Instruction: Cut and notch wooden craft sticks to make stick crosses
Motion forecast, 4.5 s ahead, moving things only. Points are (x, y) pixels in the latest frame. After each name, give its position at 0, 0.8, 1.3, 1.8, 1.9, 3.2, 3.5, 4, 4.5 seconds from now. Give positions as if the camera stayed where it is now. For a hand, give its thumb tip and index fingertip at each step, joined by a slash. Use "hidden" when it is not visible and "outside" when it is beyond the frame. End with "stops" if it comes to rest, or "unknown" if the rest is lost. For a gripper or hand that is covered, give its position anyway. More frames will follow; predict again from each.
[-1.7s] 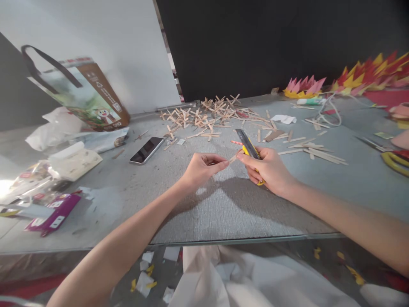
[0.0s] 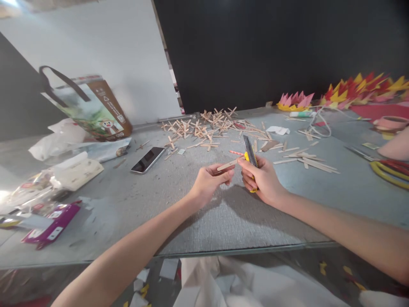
yellow and black utility knife: (252, 161) (238, 171) (233, 162) (233, 165) stops
wooden craft stick cross: (228, 165) (207, 155) (216, 157) (219, 157) stops
left hand: (234, 169)/(233, 170) (215, 156)/(213, 162) (215, 158)/(216, 163) (217, 161)/(219, 164) (218, 161)/(218, 164) (219, 162)/(217, 168) (219, 162)/(218, 169) (220, 164)/(219, 175) (220, 163)/(218, 174)
right hand: (238, 160)/(245, 165) (234, 170)/(232, 177) (229, 167)/(217, 161) (230, 168)/(218, 163) (230, 168)/(218, 164) (229, 168)/(220, 167) stops

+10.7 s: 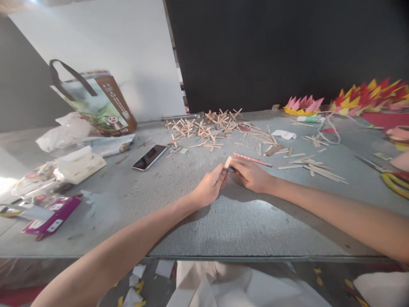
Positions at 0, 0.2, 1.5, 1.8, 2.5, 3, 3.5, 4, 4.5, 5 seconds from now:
yellow and black utility knife: (233, 171) (233, 170) (232, 172) (232, 173) (232, 172) (232, 172) (232, 172) (244, 165) (236, 166) (233, 170)
wooden craft stick cross: (227, 165) (226, 164) (223, 167) (225, 167) (224, 166) (224, 166) (225, 166) (219, 162) (221, 162) (224, 163)
left hand: (226, 170)/(223, 180) (226, 170)/(222, 181) (227, 175)/(221, 185) (231, 176)/(223, 185) (232, 177)/(222, 185) (230, 176)/(221, 185) (231, 174)/(222, 183) (227, 169)/(219, 180) stops
right hand: (235, 173)/(230, 175) (235, 172)/(231, 175) (234, 173)/(230, 176) (235, 174)/(232, 177) (234, 174)/(233, 178) (235, 174)/(233, 177) (235, 174)/(233, 177) (242, 168)/(239, 172) (235, 170)/(227, 168) (233, 173)/(228, 176)

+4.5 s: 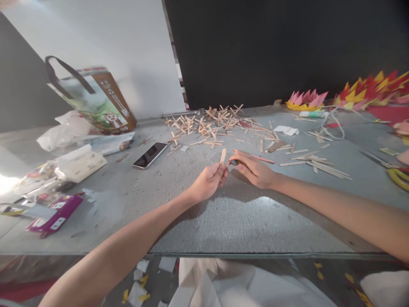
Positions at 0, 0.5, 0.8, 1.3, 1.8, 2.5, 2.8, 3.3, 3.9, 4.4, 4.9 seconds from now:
yellow and black utility knife: (237, 163) (234, 167) (234, 167) (235, 167) (240, 169) (241, 185) (237, 193) (240, 185) (245, 188) stops
wooden craft stick cross: (222, 159) (225, 160) (227, 161) (226, 161) (216, 154) (220, 157) (218, 156) (221, 157) (223, 161) stops
left hand: (228, 165)/(224, 177) (229, 167)/(228, 179) (230, 168)/(228, 180) (230, 167)/(229, 177) (223, 164)/(220, 156) (224, 166)/(224, 158) (225, 165)/(222, 158) (223, 163)/(219, 168) (224, 167)/(222, 169) (226, 169)/(224, 167) (225, 166)/(225, 165)
right hand: (236, 167)/(229, 166) (234, 170)/(229, 173) (235, 171)/(229, 174) (236, 172)/(230, 173) (230, 163)/(238, 173) (226, 167)/(231, 178) (222, 177)/(228, 189) (226, 168)/(233, 179) stops

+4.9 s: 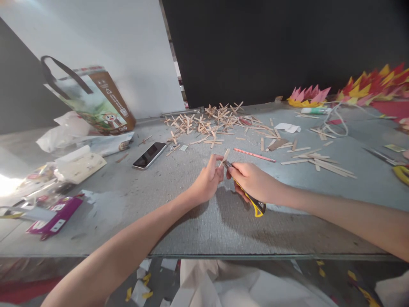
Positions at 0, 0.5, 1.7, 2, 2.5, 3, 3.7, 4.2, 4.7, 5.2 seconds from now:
yellow and black utility knife: (245, 188) (243, 190) (248, 187) (247, 187) (244, 162) (242, 164) (243, 162) (242, 155) (235, 165) (235, 165)
left hand: (225, 165)/(225, 164) (224, 164)/(220, 168) (225, 163)/(220, 168) (224, 162)/(219, 167) (223, 162)/(219, 166) (226, 170)/(221, 170) (228, 170)/(221, 170) (225, 163)/(225, 169) (225, 163)/(225, 172) (225, 164)/(227, 172)
right hand: (229, 170)/(230, 180) (226, 170)/(231, 180) (225, 169)/(232, 177) (226, 167)/(231, 176) (225, 159)/(229, 164) (221, 167)/(227, 168) (226, 162)/(229, 170) (238, 157)/(231, 157) (239, 167)/(228, 168) (239, 166)/(230, 169)

